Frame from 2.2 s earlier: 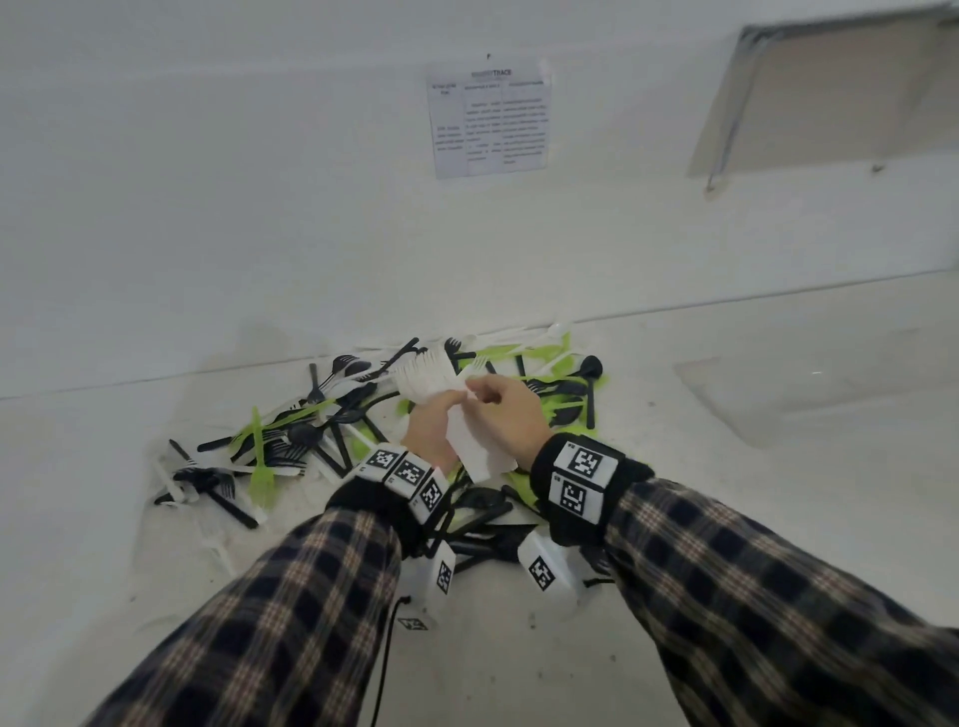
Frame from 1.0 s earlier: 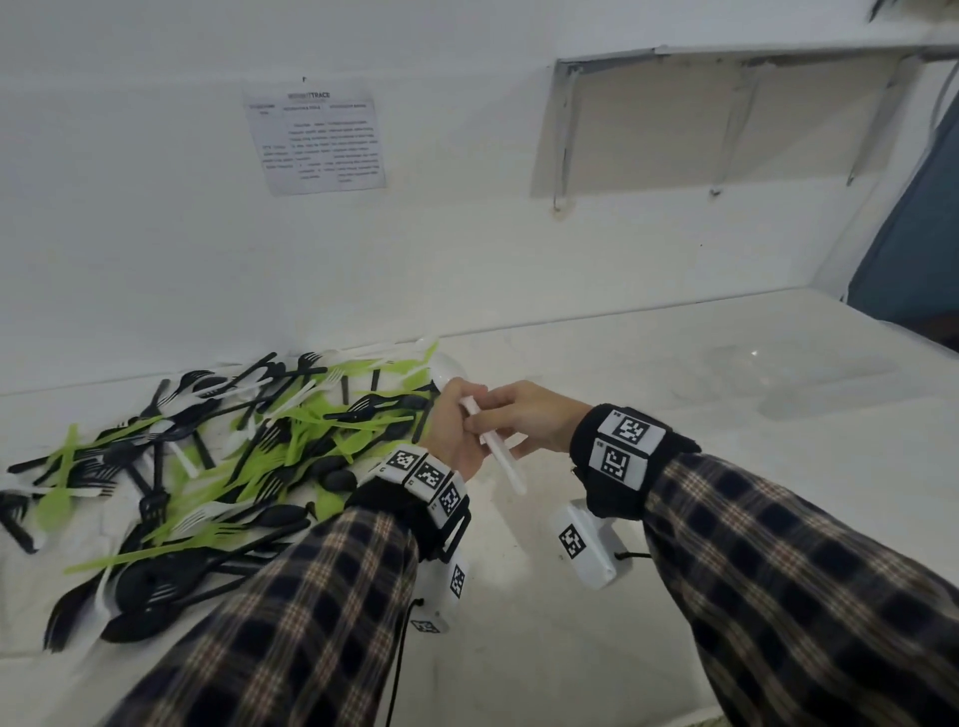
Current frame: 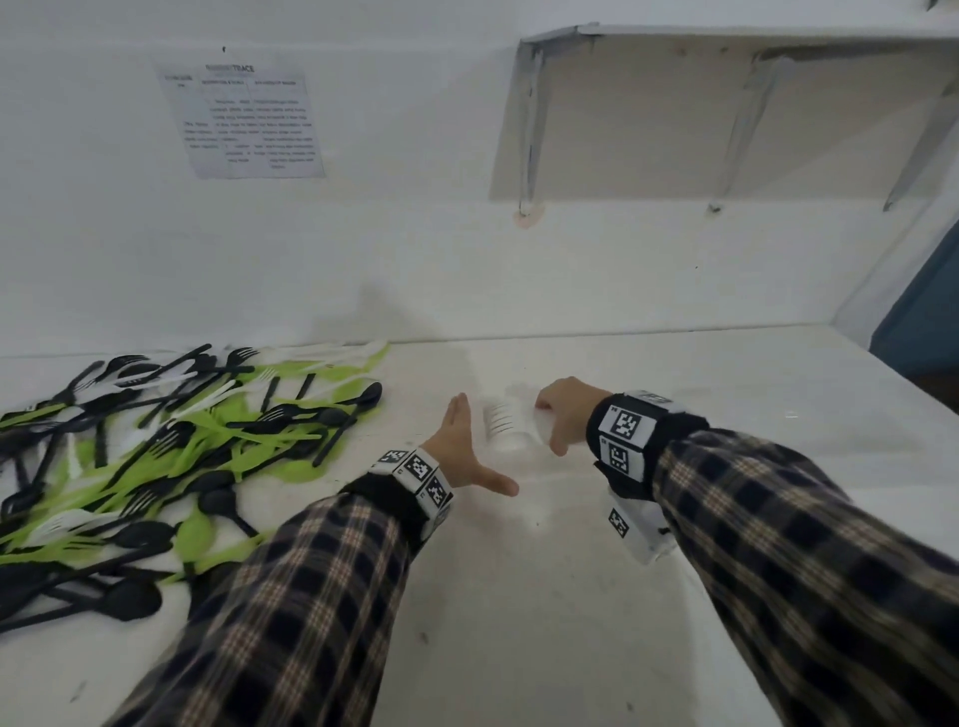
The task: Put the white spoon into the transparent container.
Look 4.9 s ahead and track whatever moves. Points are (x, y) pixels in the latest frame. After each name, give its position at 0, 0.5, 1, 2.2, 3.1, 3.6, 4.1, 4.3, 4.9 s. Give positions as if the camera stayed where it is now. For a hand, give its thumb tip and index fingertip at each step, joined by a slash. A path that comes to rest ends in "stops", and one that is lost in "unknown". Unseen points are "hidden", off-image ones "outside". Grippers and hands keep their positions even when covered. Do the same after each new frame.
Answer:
thick stack of white plastic spoons: (524, 423) (515, 443) (510, 445) stops
right hand: (557, 447)/(542, 414) (543, 464)/(529, 432) (517, 455)/(522, 434) (519, 466)/(522, 430) (521, 466)/(522, 418) (520, 467)/(518, 419) (510, 458)/(518, 448) (512, 458)/(517, 449) (504, 458)/(510, 416)

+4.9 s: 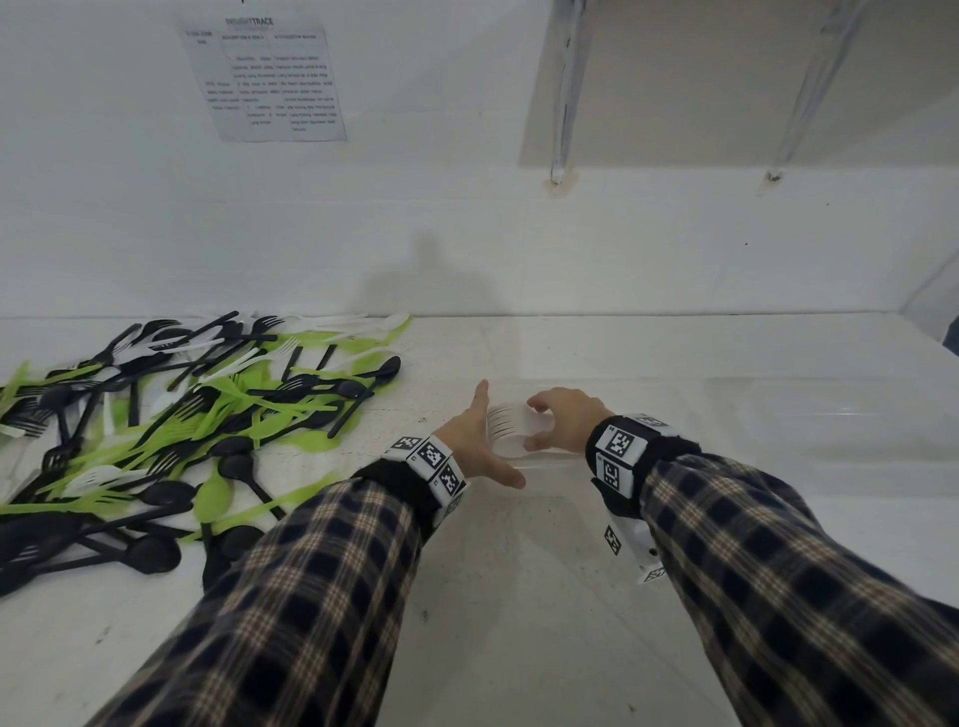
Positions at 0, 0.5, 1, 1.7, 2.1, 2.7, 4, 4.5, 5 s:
small bunch of white plastic spoons: hidden hidden hidden hidden hidden (321, 327) (349, 308) (336, 297) (303, 298)
left hand: (520, 482)/(476, 379) (520, 483)/(476, 380) (520, 482)/(476, 380) (380, 414)/(370, 373) (223, 400)/(232, 374) (231, 353)/(236, 345) (296, 320)/(310, 309) (293, 318)/(307, 317) (280, 297)/(290, 293)
right hand: (519, 441)/(529, 397) (530, 457)/(531, 397) (527, 454)/(530, 394) (434, 376)/(438, 366) (318, 389)/(321, 394) (351, 337)/(347, 331) (359, 322)/(375, 313) (339, 298)/(342, 309) (296, 311)/(309, 317)

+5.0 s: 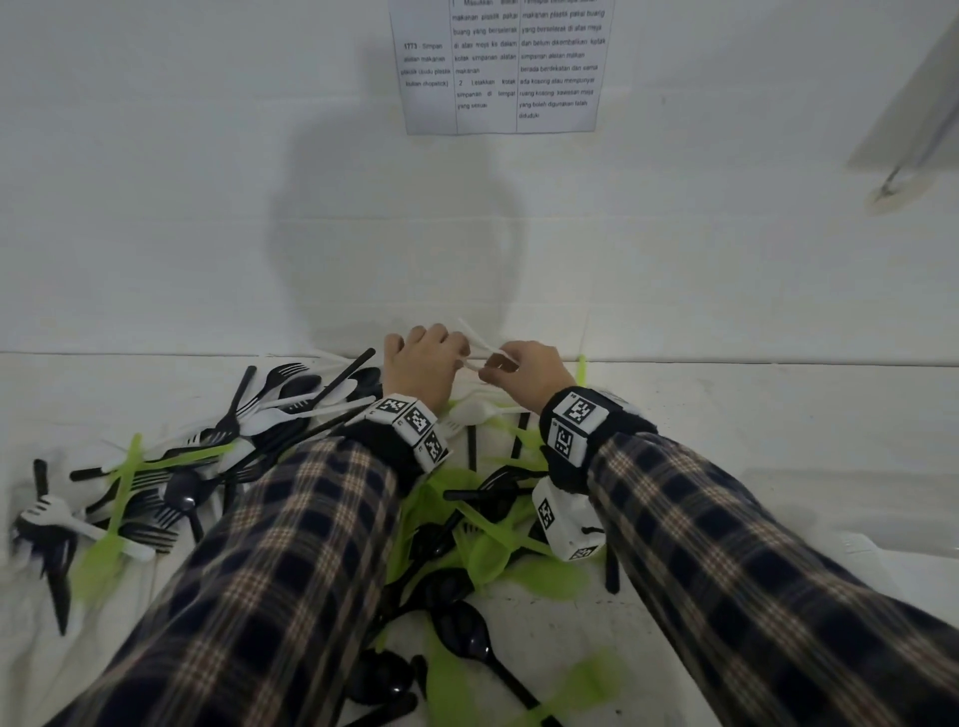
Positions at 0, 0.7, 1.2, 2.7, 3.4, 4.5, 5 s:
small bunch of white plastic spoons: (491, 351) (522, 348) (502, 342) (547, 308) (495, 415) (357, 453) (296, 446)
few white plastic spoons: hidden hidden (454, 333) (508, 353) (456, 406) (335, 451) (289, 442)
left hand: (458, 348)/(464, 339) (478, 382)/(496, 377) (481, 330)/(481, 357) (469, 350)/(498, 341) (478, 415)/(500, 409) (340, 468)/(363, 457) (286, 469)/(308, 462)
right hand: (481, 369)/(490, 372) (521, 360)/(528, 364) (475, 369)/(499, 379) (547, 326)/(565, 343) (479, 393)/(487, 409) (313, 452)/(328, 467) (262, 493)/(258, 514)

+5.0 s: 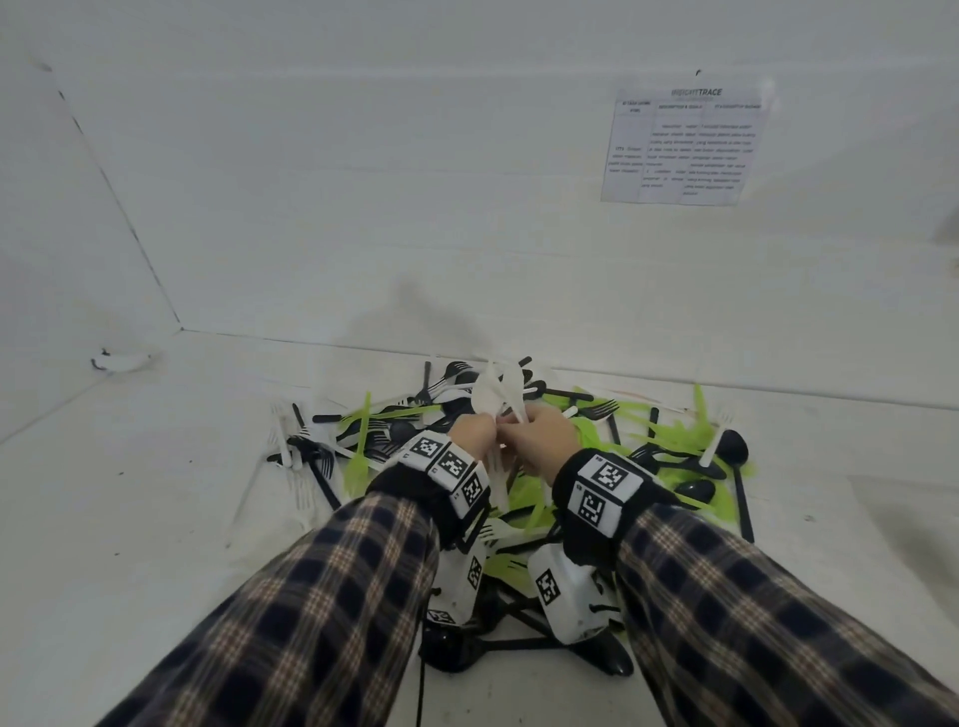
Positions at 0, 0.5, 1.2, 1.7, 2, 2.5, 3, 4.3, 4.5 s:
small bunch of white plastic spoons: (512, 399) (511, 354) (489, 379) (506, 354) (521, 359) (502, 434) (508, 446) (590, 365) (596, 366)
few white plastic spoons: (489, 405) (470, 408) (446, 412) (449, 407) (433, 398) (403, 379) (408, 394) (523, 377) (529, 383)
left hand: (491, 421)/(494, 425) (424, 406)/(435, 415) (459, 437)/(445, 441) (455, 428)/(441, 439) unknown
right hand: (494, 425)/(497, 436) (516, 357)/(518, 375) (492, 396)/(498, 399) (508, 369)/(517, 369) (520, 364)/(525, 380) (510, 456)/(511, 457) (524, 451)/(525, 455) (574, 377)/(588, 389) (583, 373)/(590, 391)

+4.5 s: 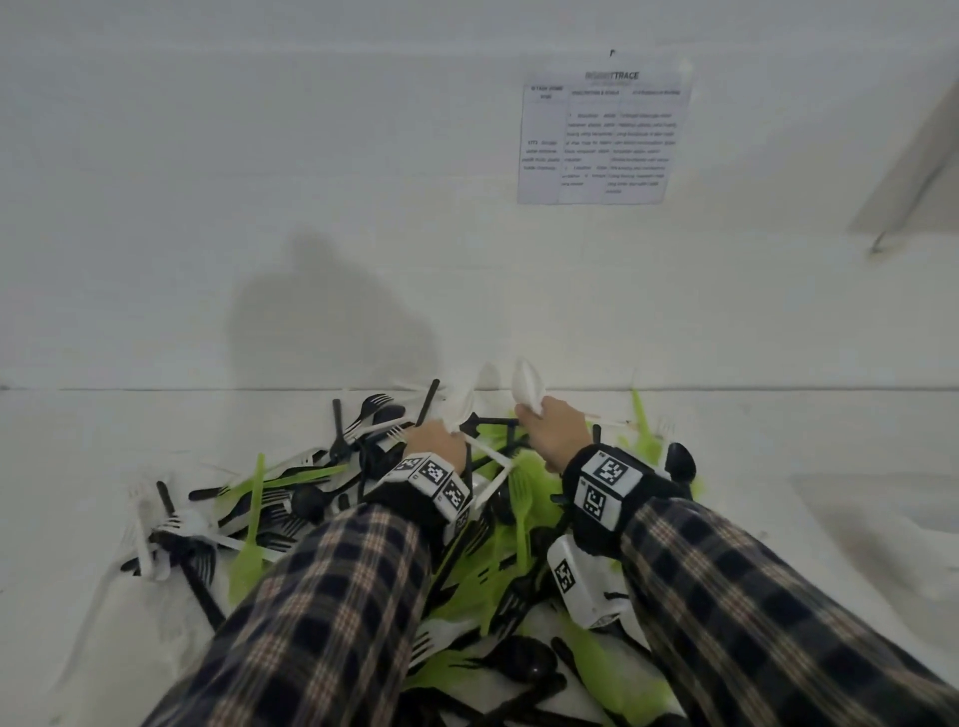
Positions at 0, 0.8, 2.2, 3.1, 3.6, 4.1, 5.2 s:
small bunch of white plastic spoons: (530, 393) (482, 417) (450, 428) (493, 371) (525, 387) (475, 481) (491, 456)
few white plastic spoons: (458, 417) (444, 413) (386, 408) (368, 425) (393, 454) (400, 454) (448, 491)
left hand: (456, 430)/(438, 444) (452, 435)/(445, 449) (388, 428)/(408, 439) (384, 441)/(401, 453) (413, 458)/(422, 469) (410, 455)/(428, 466) (444, 490)/(485, 508)
right hand: (517, 403)/(527, 422) (471, 440)/(490, 456) (464, 451)/(468, 452) (484, 395)/(486, 409) (502, 417)/(500, 414) (465, 510)/(455, 529) (449, 453)/(463, 462)

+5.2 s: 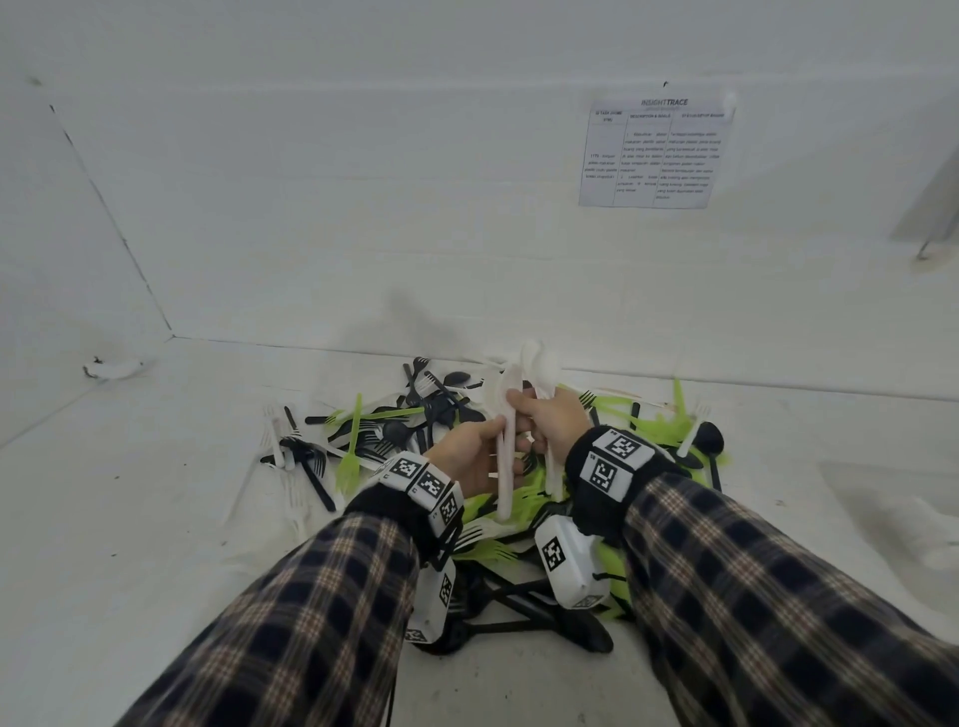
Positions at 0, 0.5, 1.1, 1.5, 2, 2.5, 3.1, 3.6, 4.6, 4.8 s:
small bunch of white plastic spoons: (539, 399) (529, 408) (532, 394) (519, 418) (518, 418) (514, 422) (504, 421) (496, 424) (423, 420) (422, 410)
few white plastic spoons: (503, 420) (503, 426) (498, 425) (478, 416) (493, 418) (479, 418) (480, 415) (493, 421) (423, 420) (422, 410)
left hand: (500, 420)/(531, 434) (502, 434)/(527, 445) (500, 422)/(515, 437) (485, 415)/(502, 426) (498, 421)/(532, 431) (483, 418)/(505, 431) (497, 420)/(521, 428) (497, 429)/(520, 439) (447, 426)/(441, 439) (442, 418)/(436, 430)
right hand: (507, 393)/(517, 402) (515, 402)/(522, 410) (517, 398)/(523, 410) (485, 421)/(488, 434) (493, 427)/(498, 439) (498, 425)/(492, 432) (485, 431)/(488, 444) (504, 426)/(495, 426) (498, 402)/(486, 405) (485, 409)/(484, 395)

